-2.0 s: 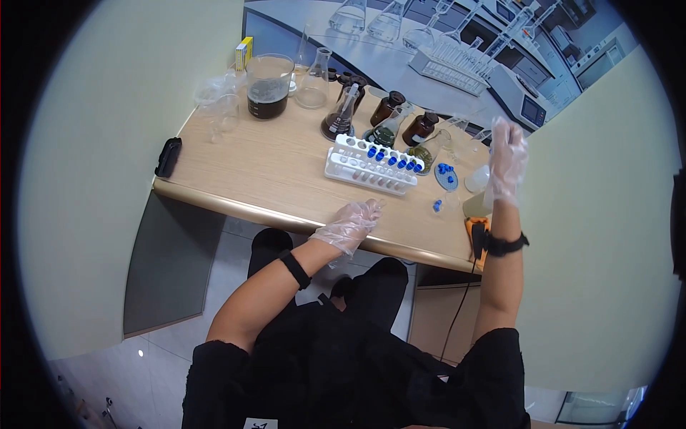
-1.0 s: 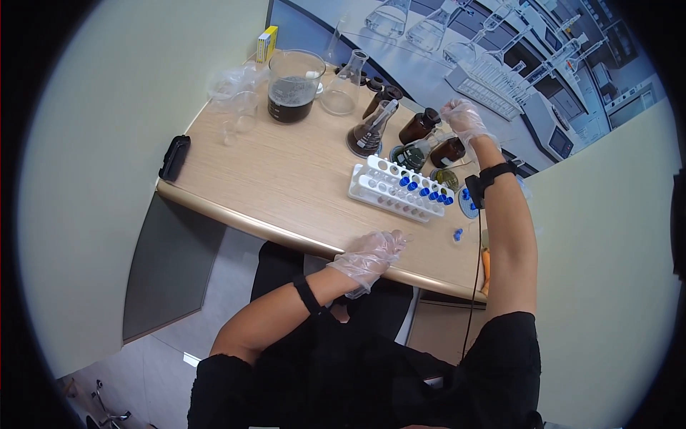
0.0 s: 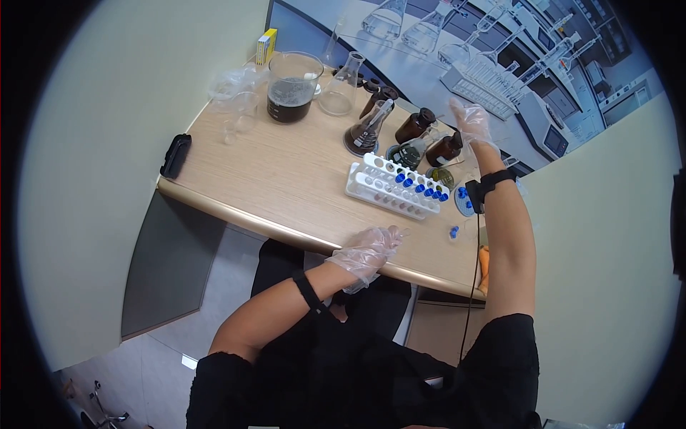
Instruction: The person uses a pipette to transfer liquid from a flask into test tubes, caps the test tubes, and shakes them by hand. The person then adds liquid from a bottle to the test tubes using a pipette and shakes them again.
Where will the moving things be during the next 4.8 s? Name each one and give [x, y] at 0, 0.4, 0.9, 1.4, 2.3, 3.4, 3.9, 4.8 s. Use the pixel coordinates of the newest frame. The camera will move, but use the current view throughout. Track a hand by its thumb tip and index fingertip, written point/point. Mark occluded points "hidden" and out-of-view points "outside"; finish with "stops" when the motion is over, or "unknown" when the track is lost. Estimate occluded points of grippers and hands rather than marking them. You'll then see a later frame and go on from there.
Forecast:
clear plastic pipette: [443, 113] [454, 118] [459, 119] [456, 119] [473, 244] [453, 251] [452, 252] [452, 245]
right hand: [449, 100]/[461, 113] [469, 107]/[477, 121] [469, 108]/[478, 122] [472, 115]/[480, 117] [500, 246]/[497, 248] [484, 250]/[481, 260] [481, 251]/[482, 272] [482, 241]/[481, 260]

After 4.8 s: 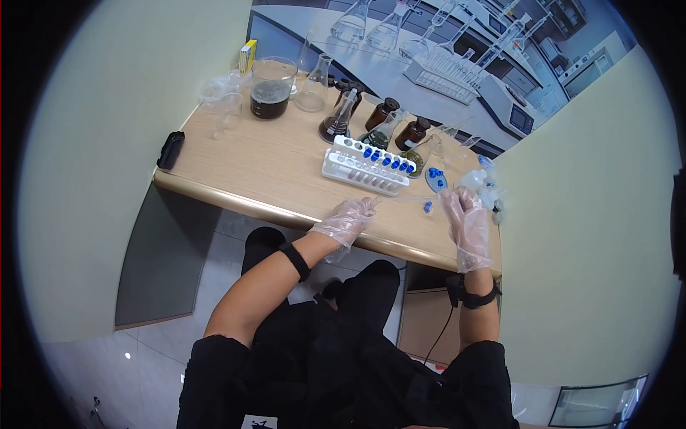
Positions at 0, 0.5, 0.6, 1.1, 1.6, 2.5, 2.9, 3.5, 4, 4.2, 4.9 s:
clear plastic pipette: [417, 198] [409, 94] [388, 77] [357, 85] [360, 86] [378, 76] [424, 107] [434, 194] [417, 201] stops
left hand: [372, 213]/[375, 203] [369, 215]/[374, 210] [369, 214]/[375, 209] [369, 216]/[367, 214] [371, 213]/[366, 212] [370, 215]/[370, 215] [372, 213]/[375, 212] [367, 219]/[370, 218] [368, 217]/[370, 219] [370, 215]/[370, 216] [367, 222]/[379, 202]
right hand: [443, 191]/[447, 210] [431, 86]/[439, 91] [407, 66]/[415, 70] [358, 77]/[364, 79] [360, 77]/[364, 79] [384, 64]/[397, 73] [449, 99]/[457, 122] [463, 184]/[462, 211] [447, 195]/[451, 219] [445, 198]/[453, 222] [441, 202]/[446, 215]

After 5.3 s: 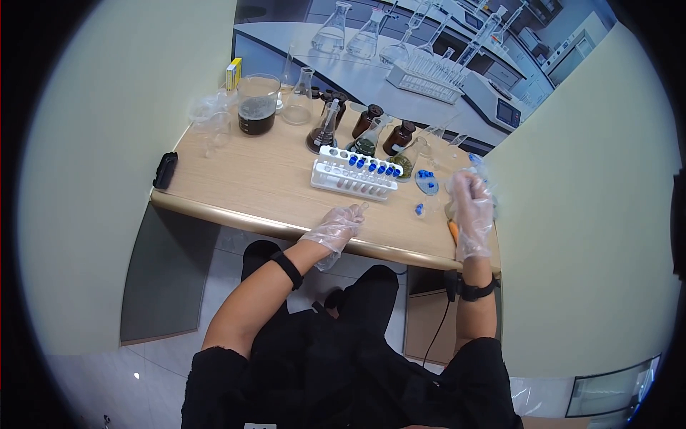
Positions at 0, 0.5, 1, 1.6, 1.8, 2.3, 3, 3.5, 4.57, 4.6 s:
clear plastic pipette: [432, 177] [442, 129] [453, 132] stops
left hand: [359, 226]/[368, 214] [365, 214]/[360, 224] [359, 210]/[360, 221] [356, 221]/[359, 222] [358, 222]/[361, 222] [361, 220]/[363, 220] [361, 217]/[362, 220] [364, 220]/[364, 220] [370, 219]/[367, 226] [370, 220]/[366, 227]
right hand: [458, 177]/[455, 178] [444, 131]/[455, 127] [430, 202]/[429, 207] [424, 209]/[421, 210] [426, 211]/[423, 211] [422, 206]/[421, 209] [421, 209]/[421, 209] [424, 209]/[422, 210] [414, 212]/[416, 210] [414, 213]/[416, 210]

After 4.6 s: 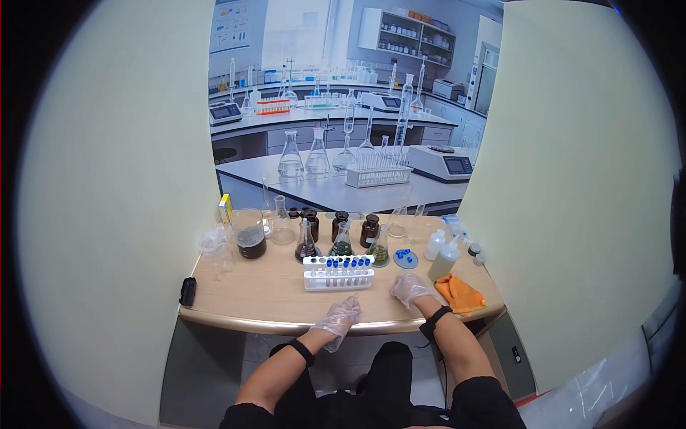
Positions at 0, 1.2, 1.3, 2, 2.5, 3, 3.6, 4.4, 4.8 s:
blue test tube cap: hidden hidden hidden [389, 273] [358, 286] [353, 292] [351, 292] hidden hidden
right hand: [396, 287]/[399, 285] [396, 279]/[398, 277] [395, 279]/[399, 278] [383, 272]/[386, 275] [360, 287]/[360, 287] [355, 293]/[356, 289] [355, 293]/[352, 290] stops

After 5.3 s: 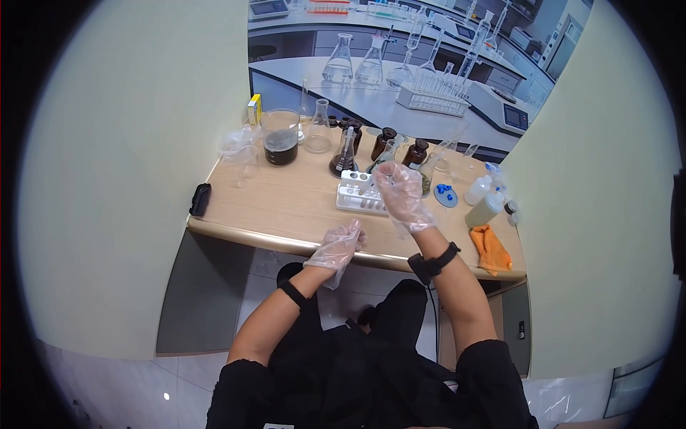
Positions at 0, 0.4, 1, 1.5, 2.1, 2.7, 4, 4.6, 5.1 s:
clear test tube: [373, 187] [361, 191] stops
clear test tube: hidden hidden hidden [357, 199] [386, 222] stops
left hand: [358, 223]/[363, 235] [352, 225]/[355, 239] [345, 220]/[351, 235] [346, 212]/[349, 211] [393, 232]/[396, 229] [382, 233]/[390, 234] [388, 234]/[387, 239] stops
right hand: [377, 173]/[381, 172] [363, 181]/[366, 178] [353, 187]/[355, 178] [369, 192]/[373, 189] [390, 227]/[390, 224] [439, 149]/[448, 156] [443, 147]/[451, 153] [458, 138]/[465, 147] [458, 138]/[465, 148]

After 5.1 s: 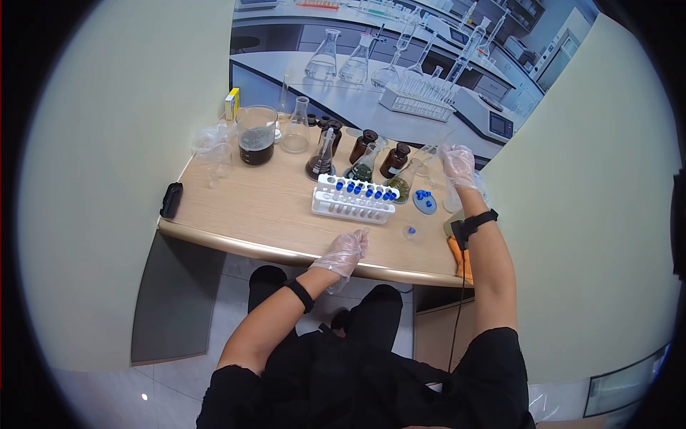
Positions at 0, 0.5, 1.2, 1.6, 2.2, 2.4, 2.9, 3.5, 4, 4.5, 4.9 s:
clear plastic pipette: [433, 156] [435, 157] [422, 206] [407, 223] [402, 225] [400, 227] [400, 227] [426, 141] [408, 146] stops
right hand: [443, 145]/[449, 156] [450, 149]/[454, 153] [452, 200]/[450, 204] [431, 213]/[432, 216] [423, 219]/[425, 226] [422, 220]/[426, 228] [422, 216]/[427, 231] [447, 132]/[454, 142] [411, 142]/[420, 149] [413, 142]/[418, 147] [417, 140]/[423, 141]

